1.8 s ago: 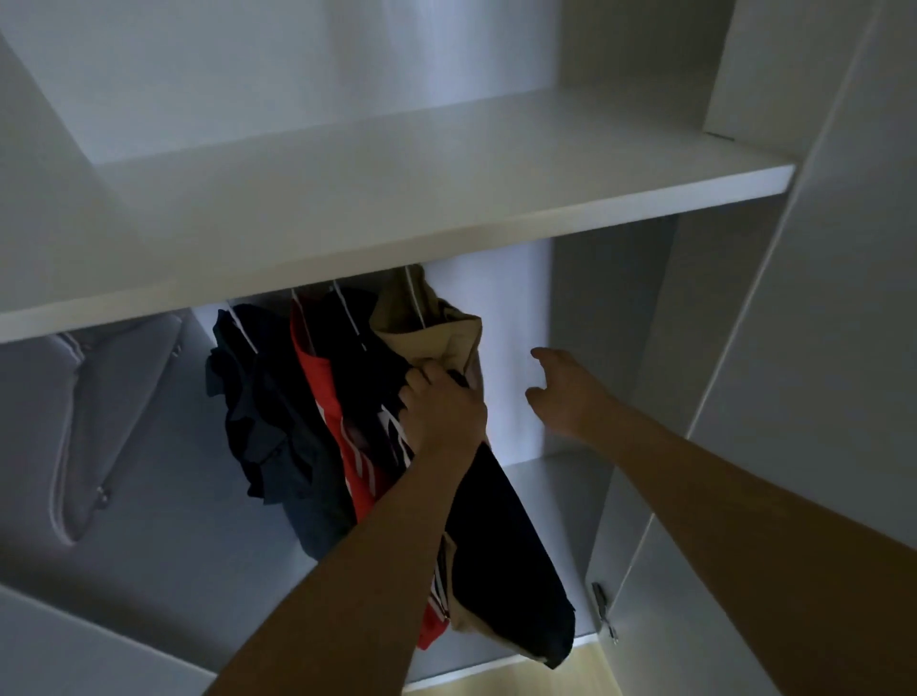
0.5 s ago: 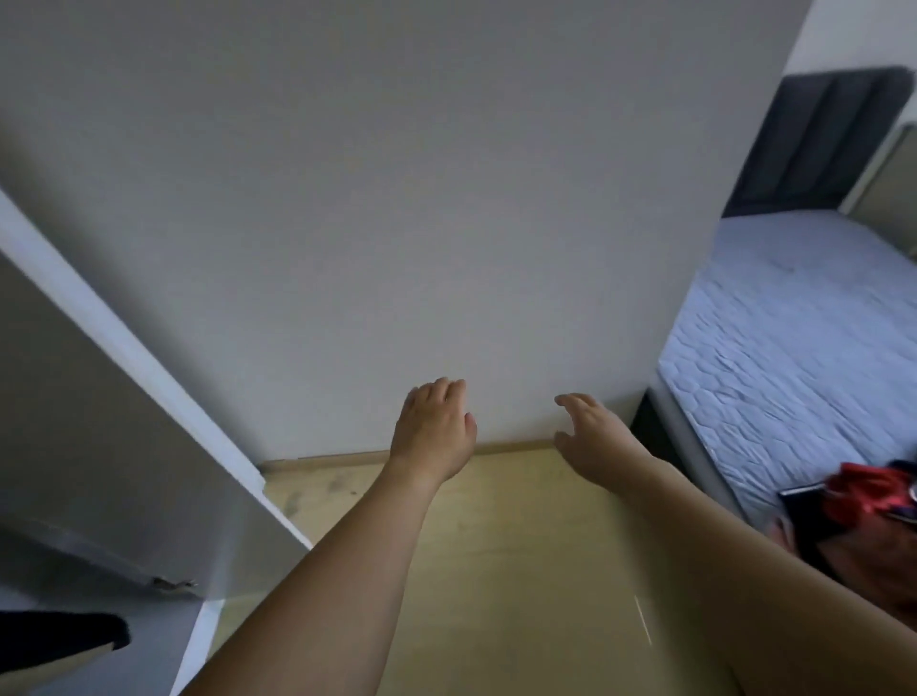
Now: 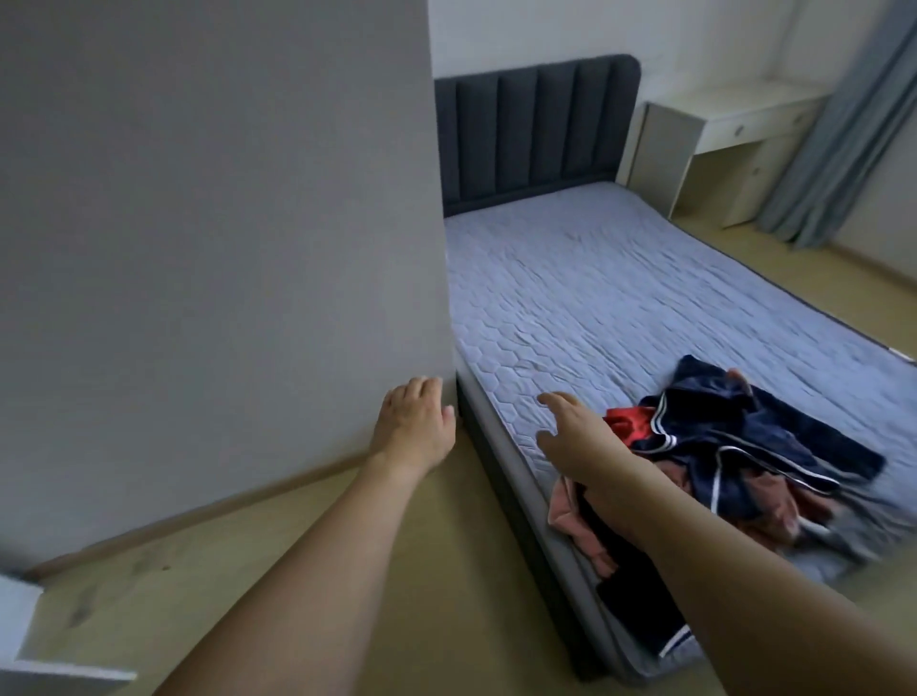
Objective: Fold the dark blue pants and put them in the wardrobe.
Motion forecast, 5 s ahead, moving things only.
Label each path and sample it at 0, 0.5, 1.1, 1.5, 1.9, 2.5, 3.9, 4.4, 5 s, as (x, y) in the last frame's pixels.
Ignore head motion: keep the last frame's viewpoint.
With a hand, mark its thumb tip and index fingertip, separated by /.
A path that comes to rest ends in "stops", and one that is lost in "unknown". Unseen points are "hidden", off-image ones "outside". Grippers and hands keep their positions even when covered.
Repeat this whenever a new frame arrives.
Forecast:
dark blue pants with white stripes: (724, 438) (724, 438) (763, 413) (702, 458) (785, 406) outside outside outside outside
left hand: (446, 406)/(435, 382) (645, 370)/(629, 366) (727, 363)/(712, 359) (687, 424)/(671, 427) (802, 402)/(779, 390) outside outside outside outside
right hand: (542, 432)/(539, 394) (781, 377)/(769, 354) (818, 358)/(801, 351) (762, 450)/(746, 435) (863, 339)/(850, 333) outside outside outside outside

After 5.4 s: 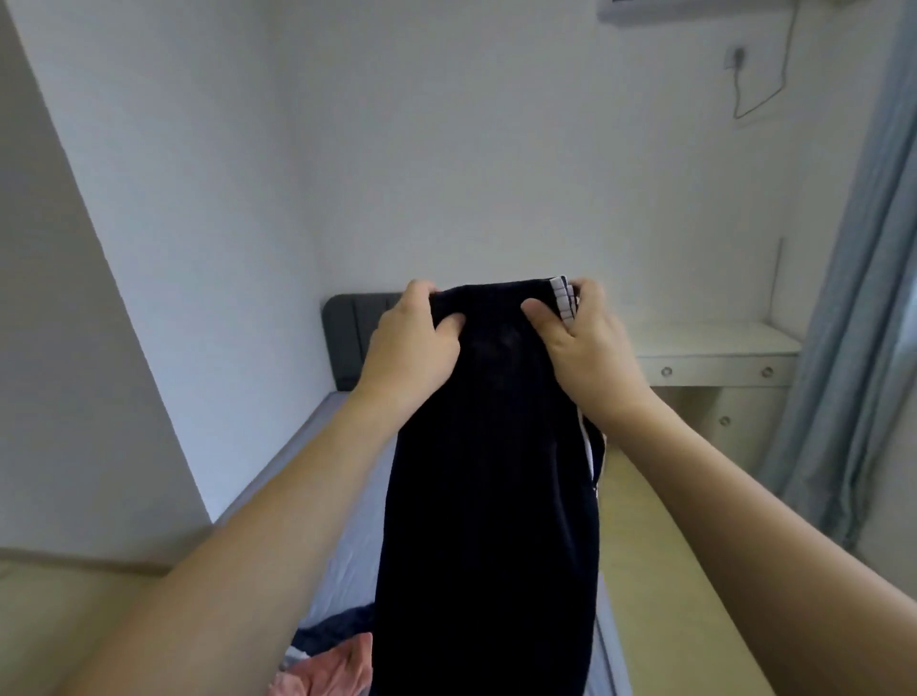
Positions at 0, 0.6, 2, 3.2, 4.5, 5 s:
dark blue pants with white stripes: (490, 509) (546, 570) (516, 692) outside outside outside
left hand: (456, 301)/(445, 286) (524, 483)/(515, 468) (497, 674)/(495, 677) outside outside outside
right hand: (531, 294)/(552, 293) (562, 483)/(577, 484) (542, 678)/(540, 678) outside outside outside

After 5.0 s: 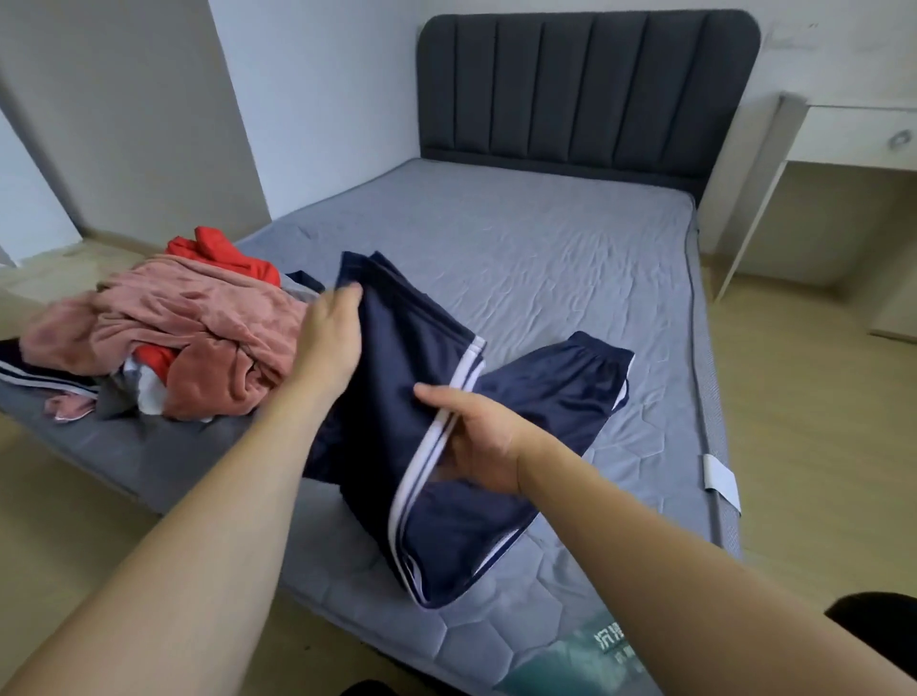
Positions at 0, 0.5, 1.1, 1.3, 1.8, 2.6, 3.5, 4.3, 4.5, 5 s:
dark blue pants with white stripes: (451, 438) (554, 410) (555, 426) (553, 427) (524, 430) (547, 386) (592, 322) hidden hidden outside
left hand: (350, 281)/(365, 301) (552, 307)/(546, 310) (555, 347)/(545, 359) (555, 347)/(544, 357) (503, 412)/(489, 385) (478, 363)/(478, 357) (570, 282)/(561, 296) unknown
right hand: (411, 396)/(395, 419) (616, 328)/(606, 342) (616, 366)/(625, 377) (616, 366)/(624, 378) (589, 386)/(598, 364) (581, 391)/(581, 397) (634, 279)/(616, 297) unknown

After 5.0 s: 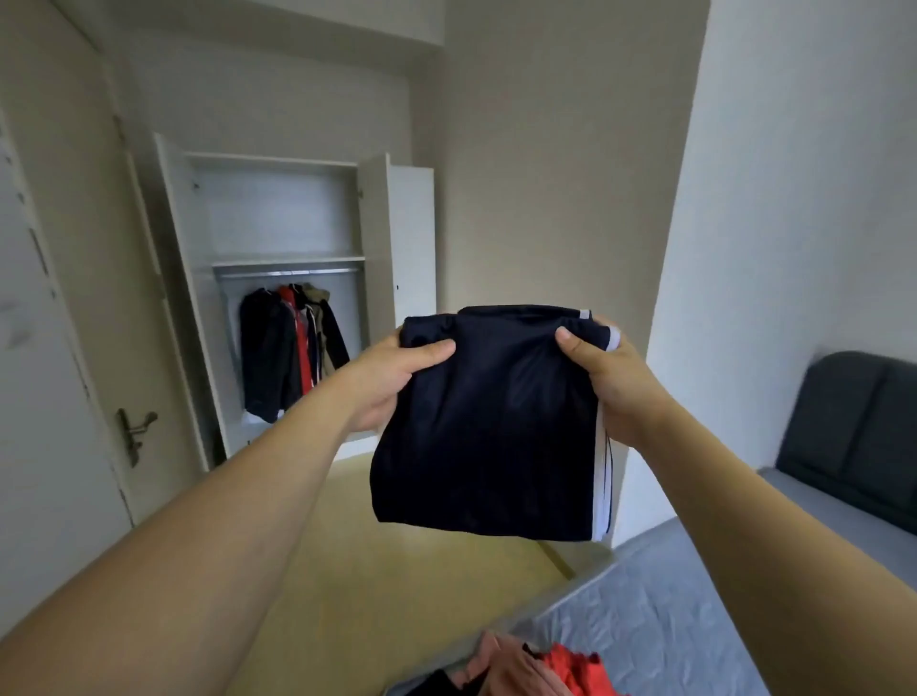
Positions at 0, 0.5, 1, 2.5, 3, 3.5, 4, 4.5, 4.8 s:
dark blue pants with white stripes: (494, 426) (297, 290) (292, 258) (253, 244) (243, 256) (245, 254) (238, 246) (238, 246) hidden
left hand: (453, 348)/(457, 328) (315, 271)/(316, 262) (298, 254)/(298, 248) unknown
right hand: (554, 332)/(549, 328) (362, 258)/(364, 262) (324, 238)/(328, 239) (259, 232)/(262, 236) (262, 249)/(266, 253) (264, 243)/(266, 248) (299, 237)/(304, 233) (344, 241)/(352, 236) (365, 249)/(375, 244)

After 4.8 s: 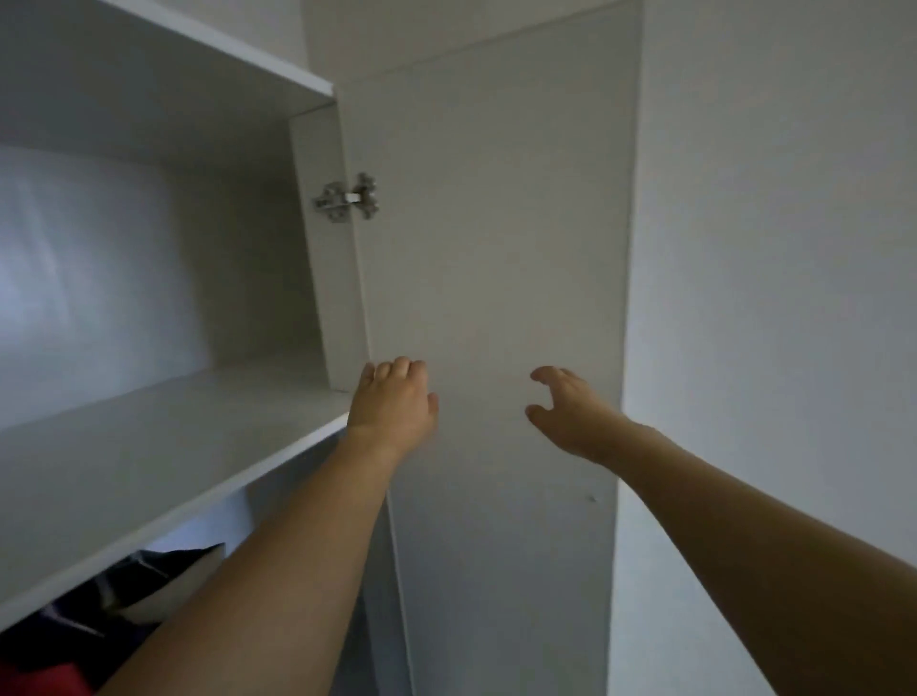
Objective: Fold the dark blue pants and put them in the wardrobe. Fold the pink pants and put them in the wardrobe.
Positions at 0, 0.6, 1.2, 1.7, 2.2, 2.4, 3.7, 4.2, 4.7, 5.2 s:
left hand: (430, 394)/(415, 376) outside outside unknown
right hand: (527, 404)/(534, 371) outside unknown

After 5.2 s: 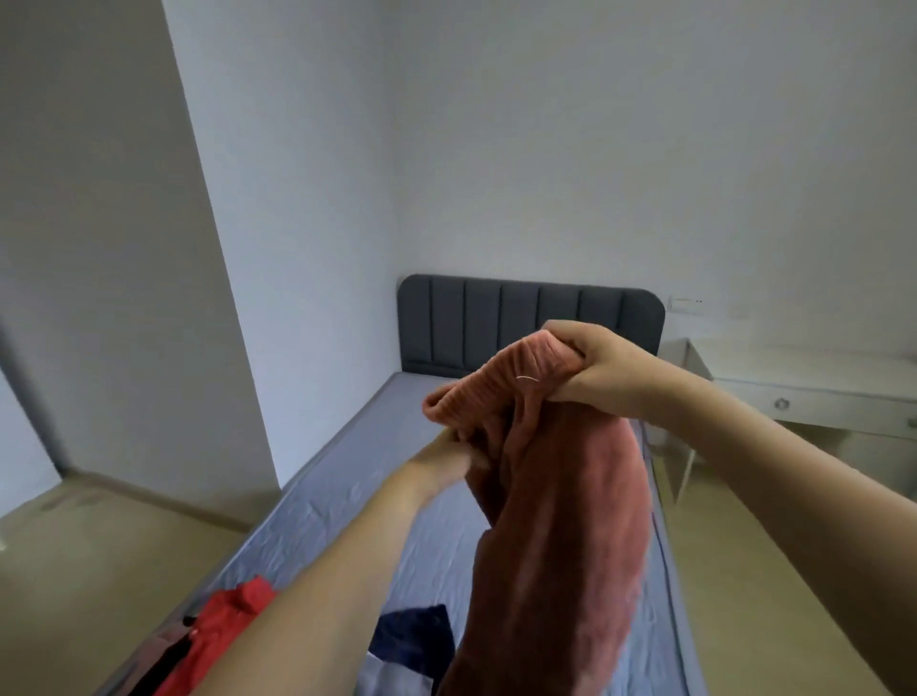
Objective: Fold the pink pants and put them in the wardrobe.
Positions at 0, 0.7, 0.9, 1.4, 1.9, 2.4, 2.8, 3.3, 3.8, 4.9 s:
pink fleece pants: (552, 517) (577, 514) (561, 561) (567, 604) (546, 608) (519, 687) (516, 674) (512, 605) (522, 628) (553, 659)
left hand: (489, 466)/(499, 434) (569, 340)/(608, 312) (550, 390)/(609, 367) (532, 459)/(520, 472) (528, 498)/(522, 491) (552, 602)/(534, 587) (551, 599)/(533, 584) (557, 623)/(564, 626) outside outside
right hand: (544, 393)/(536, 375) (870, 543)/(820, 499) (883, 626)/(841, 538) (708, 511)/(753, 488) (627, 491)/(624, 480) (590, 615)/(584, 594) (590, 614)/(585, 593) (605, 614)/(617, 592) (620, 692)/(615, 690) outside

